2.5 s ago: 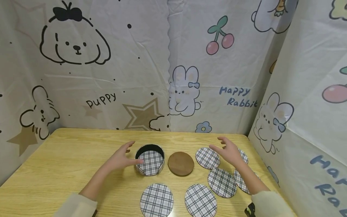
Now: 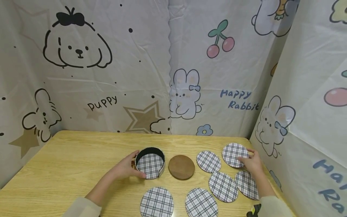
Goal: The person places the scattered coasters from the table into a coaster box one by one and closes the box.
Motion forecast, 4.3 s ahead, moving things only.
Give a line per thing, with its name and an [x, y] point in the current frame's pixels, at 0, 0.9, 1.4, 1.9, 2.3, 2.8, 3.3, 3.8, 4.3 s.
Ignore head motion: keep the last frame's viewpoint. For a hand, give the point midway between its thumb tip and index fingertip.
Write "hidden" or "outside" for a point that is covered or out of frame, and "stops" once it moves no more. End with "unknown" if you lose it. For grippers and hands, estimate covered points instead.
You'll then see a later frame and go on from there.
round plaid coaster: [235, 155] [225, 151] [215, 152] [207, 152] [201, 152] [191, 153] [176, 155] [163, 157] [155, 160]
right hand: [242, 152] [230, 146] [221, 145] [213, 145] [207, 145] [197, 146] [183, 147] [170, 148] [163, 150]

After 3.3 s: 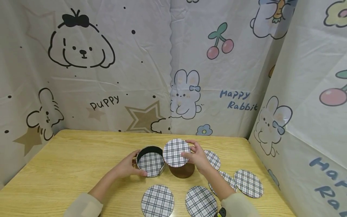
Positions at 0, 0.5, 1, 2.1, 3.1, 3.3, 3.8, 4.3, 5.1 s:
round plaid coaster: [177, 153] [164, 154] [157, 157] [151, 158] [150, 159] [150, 160] [150, 161] [150, 164] [151, 164]
right hand: [183, 145] [171, 147] [164, 149] [157, 150] [155, 150] [155, 150] [157, 151] [157, 153] [180, 148]

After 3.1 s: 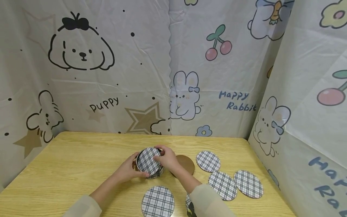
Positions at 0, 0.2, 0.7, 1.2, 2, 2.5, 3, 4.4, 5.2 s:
right hand: [155, 151] [155, 151] [157, 152] [157, 155] [179, 149] [209, 151] [234, 158] [245, 174] [247, 172]

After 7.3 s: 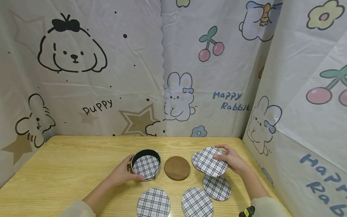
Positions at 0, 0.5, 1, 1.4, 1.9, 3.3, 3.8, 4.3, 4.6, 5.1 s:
round plaid coaster: [213, 162] [203, 160] [191, 160] [182, 160] [171, 158] [146, 162] stops
right hand: [213, 150] [203, 149] [192, 148] [183, 148] [174, 147] [151, 151] [149, 151] [150, 152] stops

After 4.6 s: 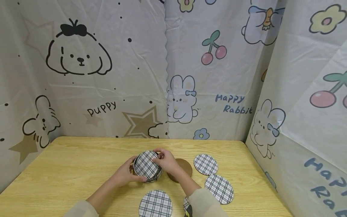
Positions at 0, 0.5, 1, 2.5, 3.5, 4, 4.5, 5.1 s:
right hand: [153, 154] [155, 155] [156, 156] [180, 152] [210, 154] [211, 159] [210, 160] [211, 157]

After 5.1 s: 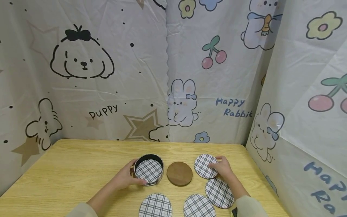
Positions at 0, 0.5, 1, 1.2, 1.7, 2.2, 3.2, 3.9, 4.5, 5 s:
round plaid coaster: [207, 166] [207, 162] [202, 160] [199, 160] [188, 159] [178, 159] [159, 163] [148, 165] stops
right hand: [211, 160] [211, 155] [206, 152] [203, 151] [194, 151] [184, 151] [165, 153] [156, 155] stops

